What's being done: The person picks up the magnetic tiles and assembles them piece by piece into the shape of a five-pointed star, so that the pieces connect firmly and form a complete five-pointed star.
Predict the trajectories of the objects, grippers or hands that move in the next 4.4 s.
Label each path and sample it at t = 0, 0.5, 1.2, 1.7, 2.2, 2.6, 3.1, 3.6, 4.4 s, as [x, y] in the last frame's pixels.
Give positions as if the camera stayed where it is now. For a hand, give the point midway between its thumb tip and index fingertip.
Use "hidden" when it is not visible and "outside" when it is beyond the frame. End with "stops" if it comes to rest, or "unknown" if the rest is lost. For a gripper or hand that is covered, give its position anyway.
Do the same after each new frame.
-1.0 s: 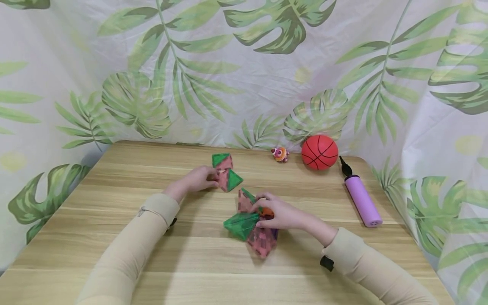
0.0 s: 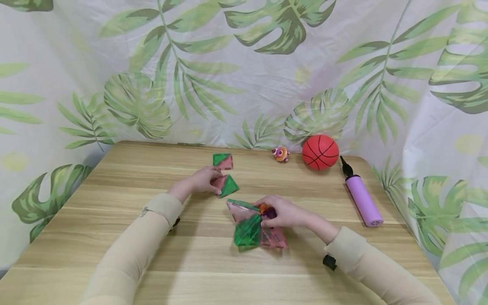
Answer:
green and pink magnetic tile piece: [225, 185] [221, 187] [221, 185] [224, 187] [246, 180] [249, 182] [251, 189] [250, 194] [247, 195]
left hand: [214, 183] [210, 183] [209, 185] [215, 178] [233, 171] [234, 177] [235, 186] [235, 189] [227, 180]
right hand: [249, 213] [251, 210] [253, 212] [252, 200] [248, 181] [251, 175] [250, 180] [247, 189] [249, 189]

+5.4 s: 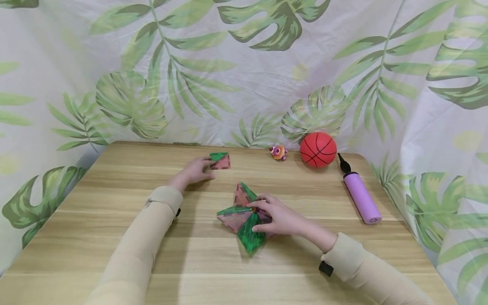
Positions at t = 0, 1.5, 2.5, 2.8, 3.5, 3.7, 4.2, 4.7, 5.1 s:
green and pink magnetic tile piece: [244, 195] [237, 204] stops
green and pink magnetic tile piece: [220, 160] [211, 171] [205, 175] [207, 174] [233, 167] [239, 168] [249, 174] [251, 184] [251, 186]
left hand: [207, 167] [200, 168] [194, 169] [195, 165] [220, 161] [226, 161] [232, 169] [234, 180] [234, 184]
right hand: [241, 216] [241, 210] [244, 201] [249, 194] [248, 175] [245, 170] [252, 171] [254, 180] [253, 185]

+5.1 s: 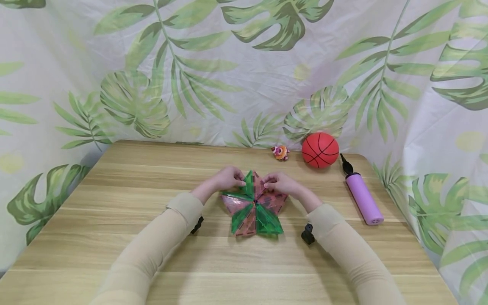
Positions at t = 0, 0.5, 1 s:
left hand: [236, 183] [235, 183] [216, 193]
right hand: [254, 184] [255, 185] [273, 194]

